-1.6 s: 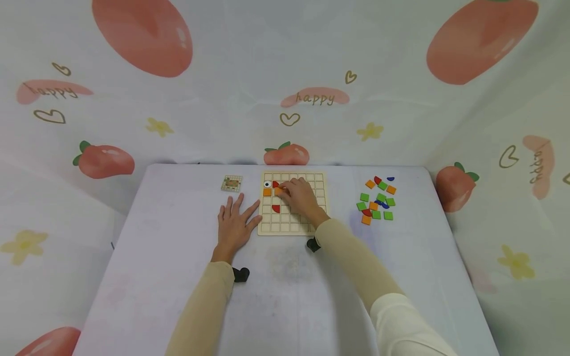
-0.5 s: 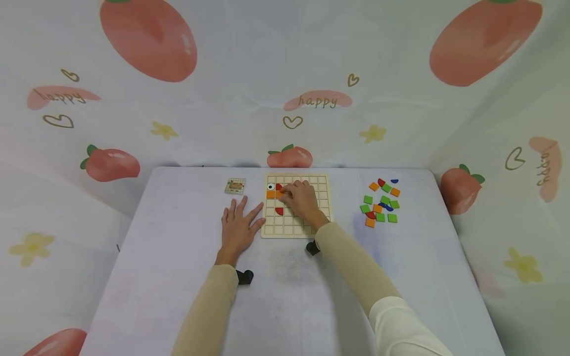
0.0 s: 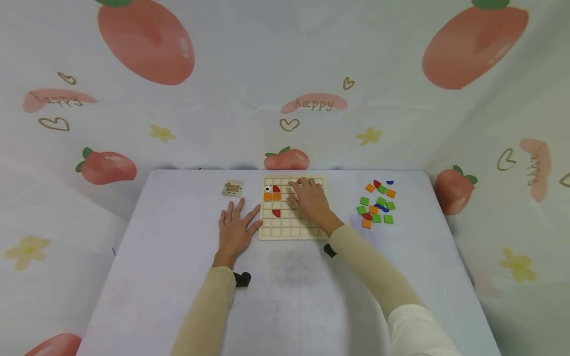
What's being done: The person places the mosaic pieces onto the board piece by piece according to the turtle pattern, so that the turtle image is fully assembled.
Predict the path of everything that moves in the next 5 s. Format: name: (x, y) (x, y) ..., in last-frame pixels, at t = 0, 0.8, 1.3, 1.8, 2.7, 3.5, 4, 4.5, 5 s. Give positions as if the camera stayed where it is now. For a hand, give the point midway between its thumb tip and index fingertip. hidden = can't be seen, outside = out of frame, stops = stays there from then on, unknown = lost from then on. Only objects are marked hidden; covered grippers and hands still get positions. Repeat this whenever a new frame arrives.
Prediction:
green square tile: (362, 210) (362, 210) (362, 210) (362, 210) (352, 207) (313, 203) (291, 203) (277, 203) (276, 204)
right hand: (286, 191) (319, 194) (345, 200) (361, 209) (352, 209) (311, 204) (288, 204) (274, 204) (273, 205)

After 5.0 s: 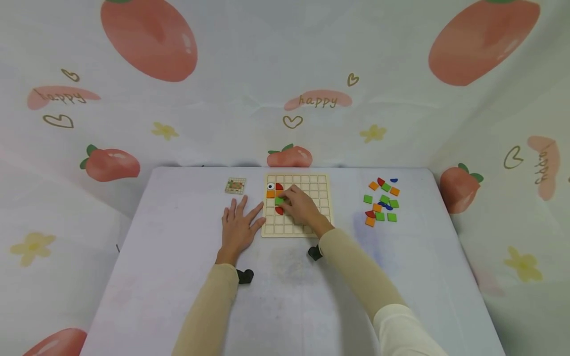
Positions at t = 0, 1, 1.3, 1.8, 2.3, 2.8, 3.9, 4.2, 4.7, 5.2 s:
green square tile: (368, 199) (368, 199) (368, 199) (368, 199) (368, 199) (368, 199) (335, 194) (321, 194) (296, 199) (288, 202)
right hand: (275, 202) (288, 194) (300, 194) (325, 194) (357, 196) (371, 200) (335, 194) (320, 195) (294, 202) (286, 203)

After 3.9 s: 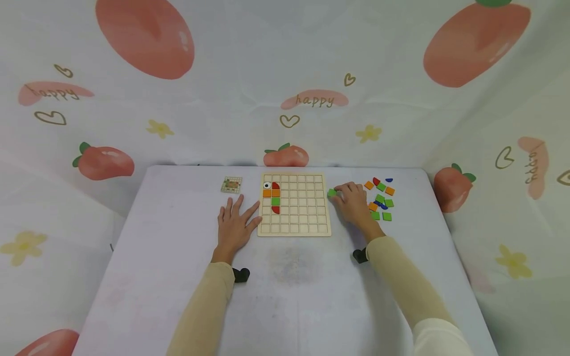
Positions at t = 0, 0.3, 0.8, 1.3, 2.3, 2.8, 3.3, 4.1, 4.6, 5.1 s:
green square tile: (331, 193) (317, 194) (293, 199) (285, 202) stops
orange square tile: (369, 185) (369, 185) (369, 185) (369, 185) (369, 185) (369, 185) (369, 185) (369, 185) (366, 188) (351, 188)
right hand: (331, 194) (316, 194) (291, 201) (282, 202) (288, 200) (311, 192) (336, 187) (367, 187) (366, 190) (351, 189)

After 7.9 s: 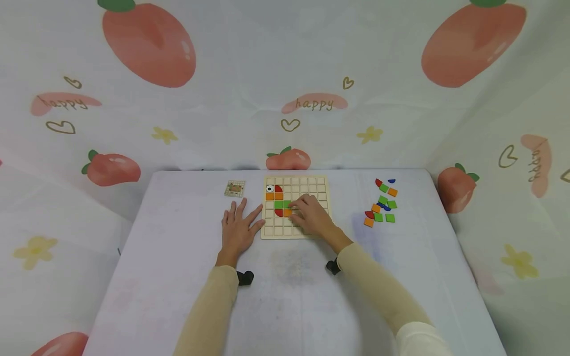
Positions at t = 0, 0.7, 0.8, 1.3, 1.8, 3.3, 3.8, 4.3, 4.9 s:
red quarter-circle tile: (379, 182) (379, 182) (379, 182) (379, 182) (379, 182) (354, 183) (336, 187) (315, 190) (291, 193)
right hand: (287, 212) (321, 196) unknown

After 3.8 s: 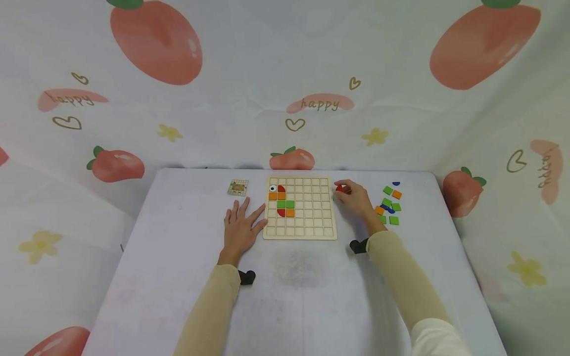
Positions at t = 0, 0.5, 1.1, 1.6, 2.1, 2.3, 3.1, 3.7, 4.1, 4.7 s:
red quarter-circle tile: (340, 188) (319, 191) (294, 193) (291, 195) stops
right hand: (334, 188) (312, 191) (288, 194) (285, 195) (290, 194) (289, 194) (306, 191) (337, 189) (358, 187) (380, 190)

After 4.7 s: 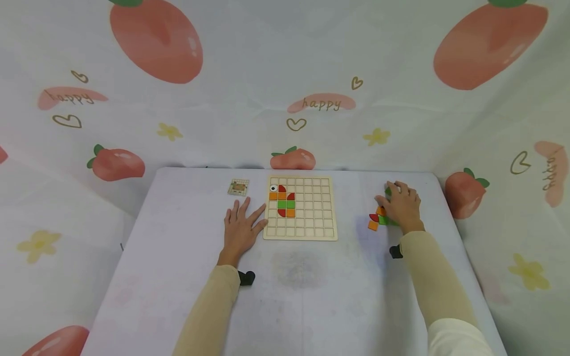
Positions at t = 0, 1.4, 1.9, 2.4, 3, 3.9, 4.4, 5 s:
green square tile: (388, 192) (372, 191) (342, 191) (314, 195) (302, 196) stops
right hand: (382, 190) (372, 190) (340, 191) (311, 194) (299, 197) (296, 196) (306, 195) (339, 198)

